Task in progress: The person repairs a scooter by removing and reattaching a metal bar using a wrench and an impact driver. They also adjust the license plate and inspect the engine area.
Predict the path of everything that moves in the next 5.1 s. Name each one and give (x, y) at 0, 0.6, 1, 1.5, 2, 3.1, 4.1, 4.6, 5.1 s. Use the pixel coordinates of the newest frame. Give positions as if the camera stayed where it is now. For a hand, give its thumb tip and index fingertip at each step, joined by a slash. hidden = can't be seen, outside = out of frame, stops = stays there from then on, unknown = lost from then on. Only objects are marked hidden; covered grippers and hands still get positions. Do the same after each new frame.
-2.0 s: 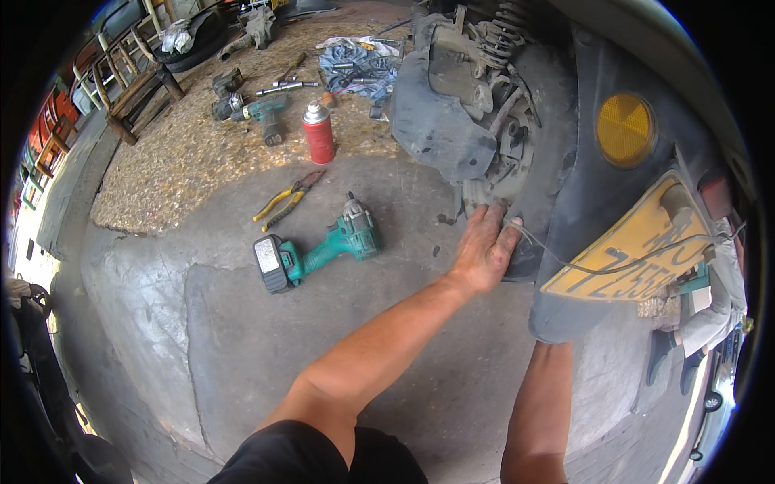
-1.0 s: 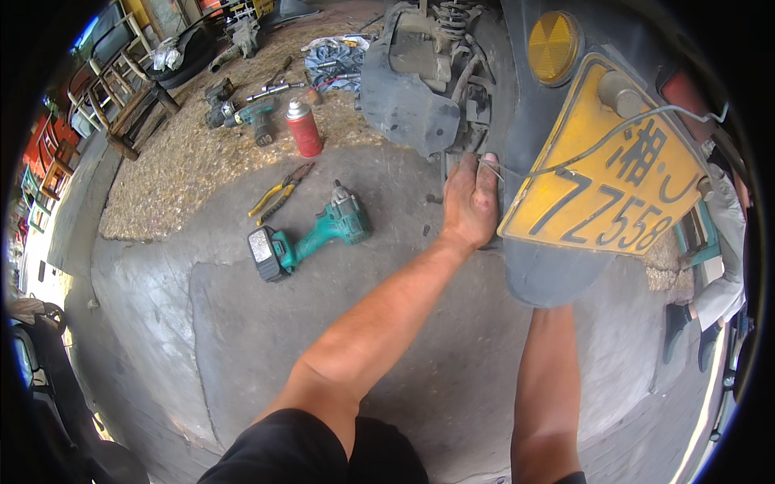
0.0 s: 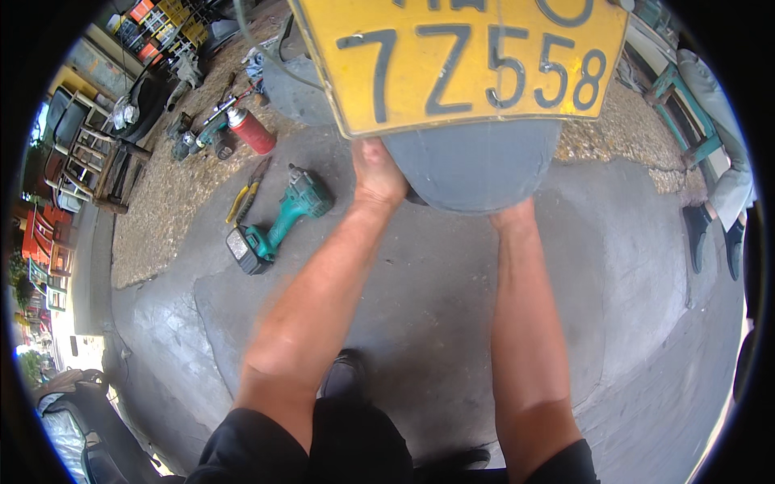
long screwdriver with black handle: hidden hidden (519, 222) (487, 304) outside hidden hidden (650, 30) (701, 116)
left hand: (366, 112)/(399, 110) (403, 124)/(421, 122) (414, 130)/(420, 137) (380, 198)/(370, 179) outside outside unknown
right hand: (481, 145)/(489, 133) (521, 153)/(518, 144) (528, 173)/(521, 169) (474, 329)/(474, 333) outside unknown

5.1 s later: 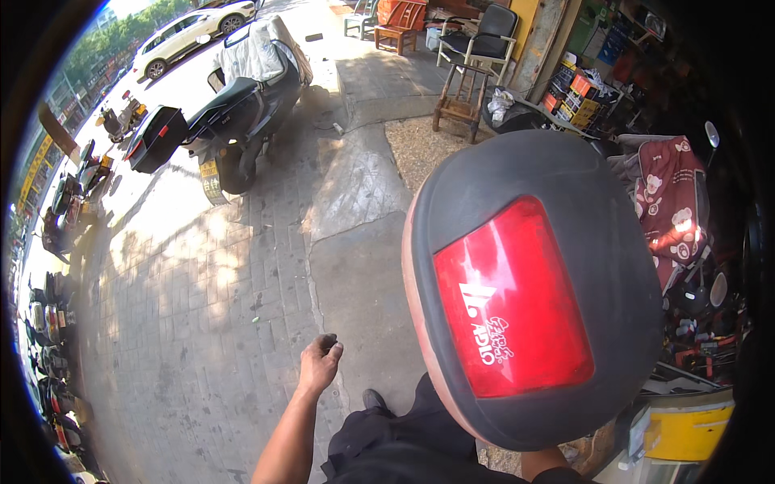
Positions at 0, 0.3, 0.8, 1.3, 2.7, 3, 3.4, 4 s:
long screwdriver with black handle: (487, 407) (451, 405) (408, 331) (413, 209) (519, 129) (521, 132) (551, 166) hidden
left hand: (340, 344)/(334, 337) (338, 249)/(336, 242) (242, 281)/(242, 284) (319, 139)/(320, 143) (513, 125)/(516, 125) (513, 134)/(518, 135) (548, 165)/(551, 169) (567, 171)/(568, 175)
right hand: (500, 401)/(504, 412) (454, 408)/(456, 419) (405, 329)/(402, 340) (413, 204)/(402, 213) (469, 182)/(462, 189) (486, 189)/(480, 195) (565, 217)/(568, 223) (559, 249)/(556, 251)

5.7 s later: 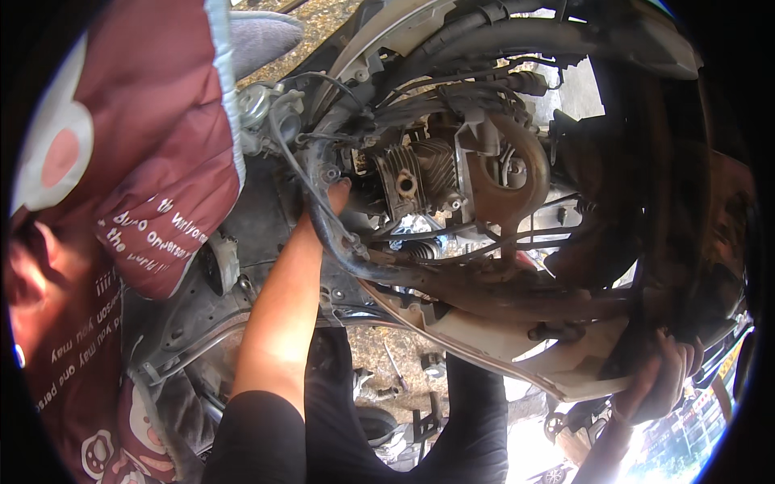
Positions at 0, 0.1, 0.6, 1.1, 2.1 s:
left hand: (350, 176)/(333, 180) (352, 175)/(335, 182) (339, 173)/(325, 179) (346, 148)/(329, 151) (364, 154)/(371, 159)
right hand: (661, 358)/(662, 331) (660, 361)/(662, 335) (650, 378)/(660, 349) (647, 376)/(659, 348) (641, 397)/(655, 381)

